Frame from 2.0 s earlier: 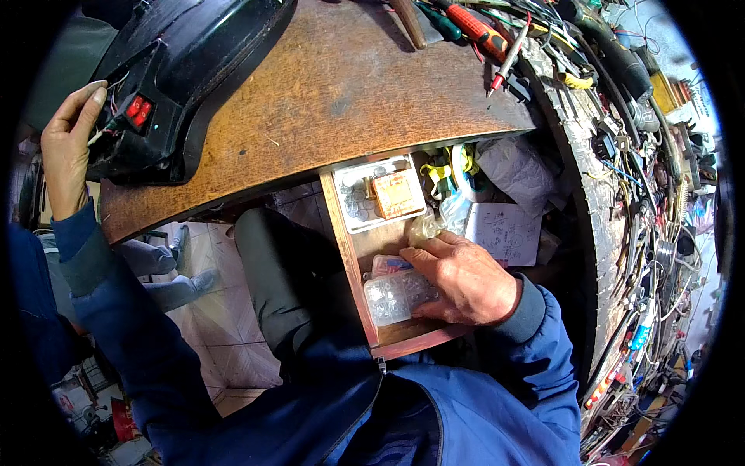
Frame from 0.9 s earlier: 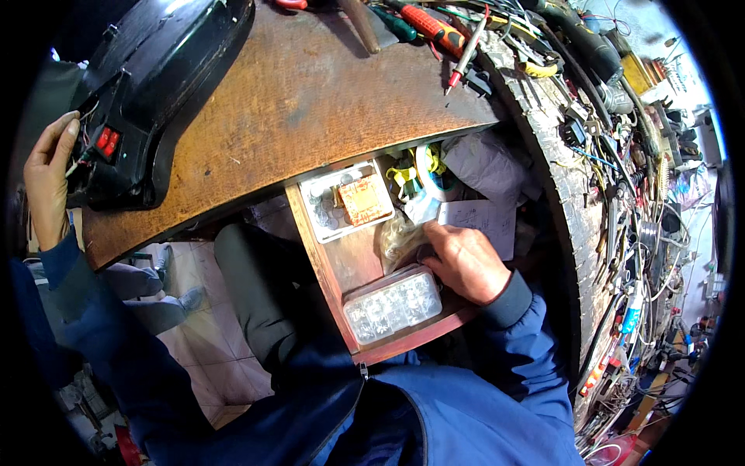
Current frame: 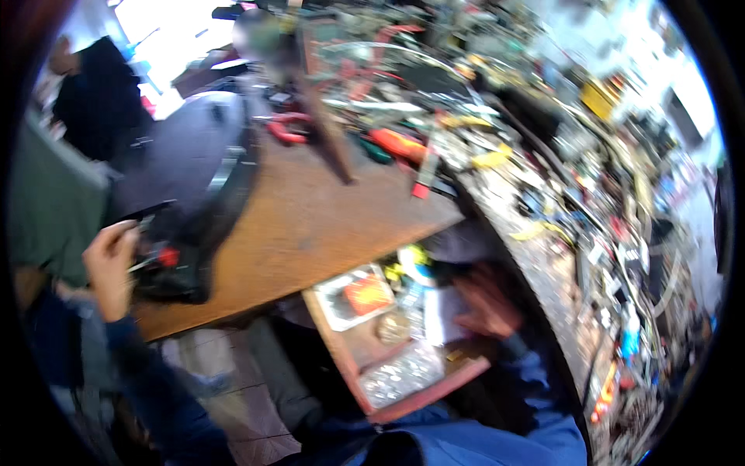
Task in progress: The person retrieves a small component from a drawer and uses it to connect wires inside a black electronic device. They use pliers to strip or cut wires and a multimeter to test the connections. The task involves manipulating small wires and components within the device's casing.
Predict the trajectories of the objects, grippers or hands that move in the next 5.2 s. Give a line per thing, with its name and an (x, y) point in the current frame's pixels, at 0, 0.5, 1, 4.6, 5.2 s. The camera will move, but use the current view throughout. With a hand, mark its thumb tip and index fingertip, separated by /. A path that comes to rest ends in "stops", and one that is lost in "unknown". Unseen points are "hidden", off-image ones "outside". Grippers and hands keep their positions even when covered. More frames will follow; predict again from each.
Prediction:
clear bag of brass parts: (393, 326) (393, 326) (393, 326) (393, 326) (424, 333)
white paper notepad: (448, 312) (461, 278) (483, 300) (455, 258) (455, 258)
left hand: (133, 234)/(134, 226) (154, 231)/(153, 225) (145, 235)/(147, 229) unknown
right hand: (461, 321)/(458, 281) (495, 250)/(483, 251) (502, 276)/(501, 259) (477, 345)/(485, 334) (455, 344)/(449, 335)

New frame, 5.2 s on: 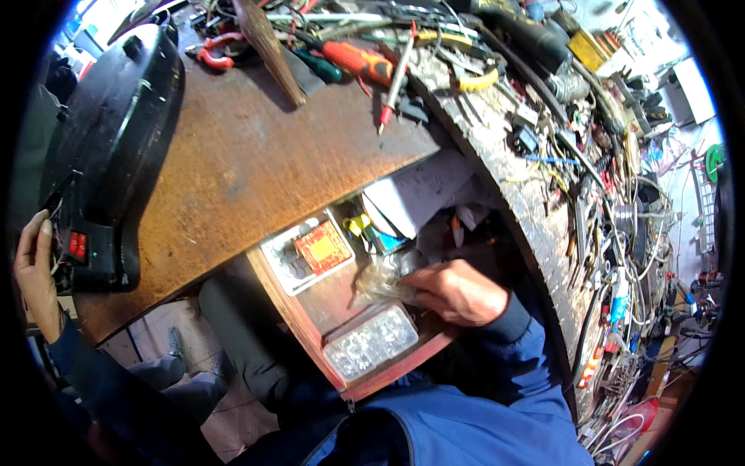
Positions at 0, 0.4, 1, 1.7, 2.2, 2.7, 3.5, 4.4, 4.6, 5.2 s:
white paper notepad: (417, 192) (403, 198) (427, 181) hidden hidden hidden hidden hidden hidden hidden
white and green tape roll: (380, 225) (380, 225) (380, 225) (380, 225) (380, 225) (380, 225) (414, 195) (412, 238) (354, 215) (336, 255)
crumpled gray bag: (468, 193) (468, 193) (468, 193) (468, 193) (428, 183) (435, 165) (457, 194) (457, 194) (457, 194) (442, 189)
yellow and green strap bundle: (361, 227) (361, 227) (361, 227) (361, 227) (361, 227) (361, 227) (398, 197) (382, 216) (358, 197) (332, 208)
right hand: (425, 294)/(417, 283) (441, 222)/(430, 177) (454, 188)/(457, 173) (364, 257)/(357, 224) (440, 222)/(450, 168) (451, 209)/(456, 172) (428, 220)/(434, 190) (438, 275)/(438, 245) (380, 234)/(380, 203) (433, 239)/(440, 199)

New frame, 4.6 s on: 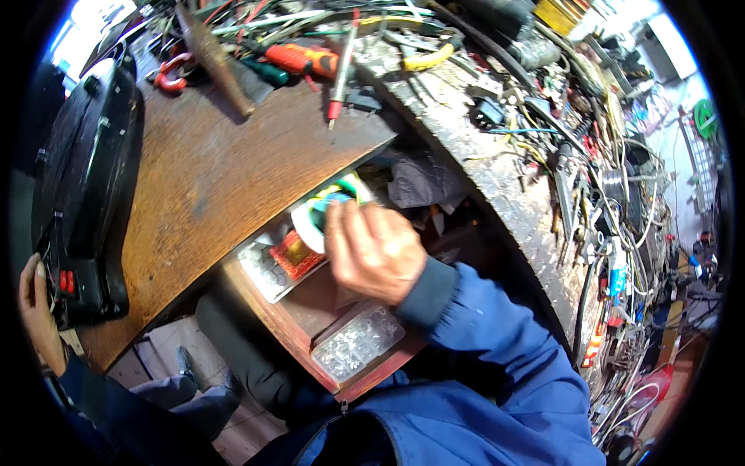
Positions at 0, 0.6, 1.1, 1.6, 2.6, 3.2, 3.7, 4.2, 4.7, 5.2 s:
white and green tape roll: (326, 217) (321, 265) stops
crumpled gray bag: (425, 184) (409, 179) (433, 165) (447, 194) (447, 194) (447, 194) hidden hidden hidden hidden
yellow and green strap bundle: (326, 198) (303, 212) (303, 212) (303, 212) (303, 212) hidden hidden hidden hidden hidden
small zip bag of white connectors: hidden hidden hidden hidden (381, 208) (309, 237) (312, 237) (301, 261) (267, 260) (256, 270)
left hand: (36, 270)/(33, 256) (36, 267)/(33, 252) (36, 267)/(32, 253) (38, 266)/(33, 253) (41, 255)/(39, 241) (269, 259)/(252, 229) (275, 245)/(266, 227) (267, 254)/(252, 241) (245, 281)/(243, 266) (245, 291)/(231, 287)
right hand: (353, 233)/(348, 202) (413, 231)/(414, 189) (461, 201)/(462, 180) (403, 231)/(400, 222) (404, 237)/(407, 212) (343, 261)/(343, 229) (338, 258)/(341, 241) (314, 269)/(317, 247) (298, 266)/(289, 250) (269, 266)/(271, 259)

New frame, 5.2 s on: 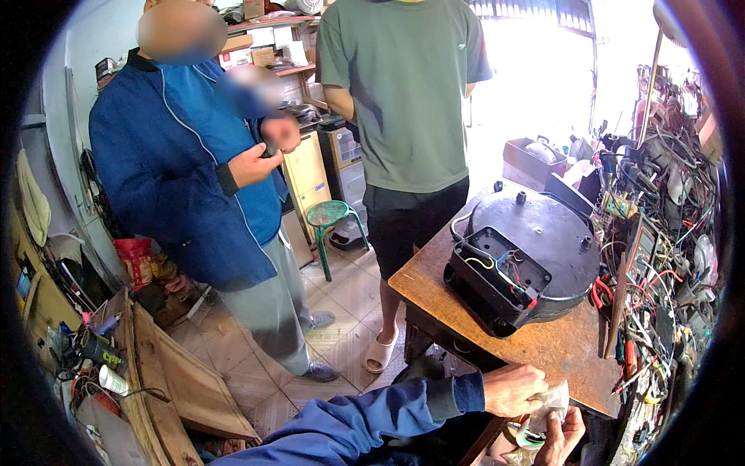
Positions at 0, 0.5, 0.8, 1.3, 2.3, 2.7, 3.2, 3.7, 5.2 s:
left hand: (538, 404)/(528, 395) (534, 409)/(528, 409) (530, 416)/(525, 412) (524, 414)/(522, 411) (532, 410)/(529, 407) (530, 411)/(528, 406) (528, 410)/(524, 407) (531, 413)/(526, 407) (538, 414)/(545, 410)
right hand: (560, 409)/(555, 408) (558, 413)/(554, 412) (552, 415)/(554, 410) (549, 416)/(555, 405) (548, 419)/(555, 403) (543, 420)/(552, 405) (540, 423)/(554, 405) (541, 421)/(546, 408) (531, 430)/(532, 422)

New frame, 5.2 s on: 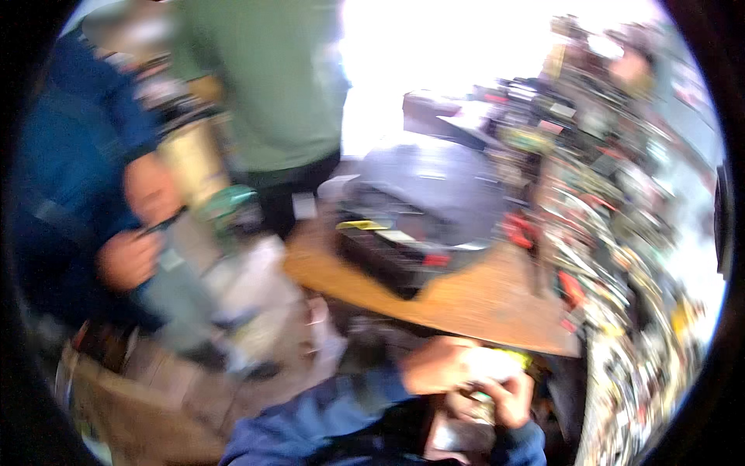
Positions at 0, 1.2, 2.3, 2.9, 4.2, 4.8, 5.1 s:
small zip bag of white connectors: (492, 365) (472, 358) (467, 357) (481, 368) (469, 363) stops
left hand: (476, 367)/(484, 360) (469, 357)/(473, 351) (472, 361)/(477, 354) (486, 377)/(487, 360) (476, 364)/(473, 365) (462, 362)/(475, 352) (465, 369)/(470, 357)
right hand: (477, 381)/(475, 372) (489, 370)/(476, 357) (489, 366)/(469, 367) (493, 375)/(470, 374) (487, 369)/(490, 350) (486, 370)/(492, 351) (483, 374)/(490, 364)

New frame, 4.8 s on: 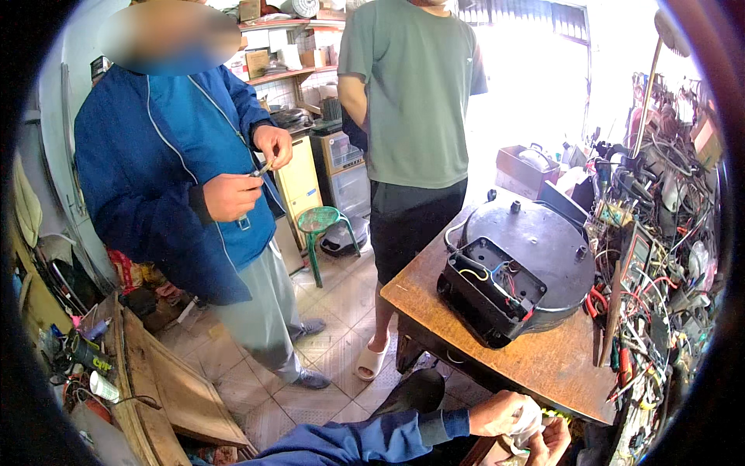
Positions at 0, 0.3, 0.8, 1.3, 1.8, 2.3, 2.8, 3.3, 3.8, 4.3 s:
wooden drawer: (501, 454) (501, 454) (501, 454) (501, 454) (501, 454) (517, 465) (530, 439) (533, 437) (529, 443) hidden
small zip bag of white connectors: (525, 419) (527, 421) (541, 420) (566, 444) hidden hidden hidden hidden hidden hidden
small white wire connector: hidden hidden (539, 401) (531, 405) (532, 399) (519, 375) (507, 374) (510, 364) (517, 376) (525, 373)
left hand: (521, 418)/(534, 412) (522, 423)/(530, 415) (530, 394)/(530, 395) (525, 406)/(528, 401) (524, 400)/(527, 395) (517, 374)/(521, 367) (502, 374)/(507, 368) (509, 365)/(512, 359) (512, 375)/(515, 370) (523, 375)/(524, 370)
right hand: (537, 430)/(548, 415) (534, 432)/(543, 425) (546, 434)/(554, 427) (563, 462)/(567, 465) outside outside outside outside outside (574, 423)/(572, 422)

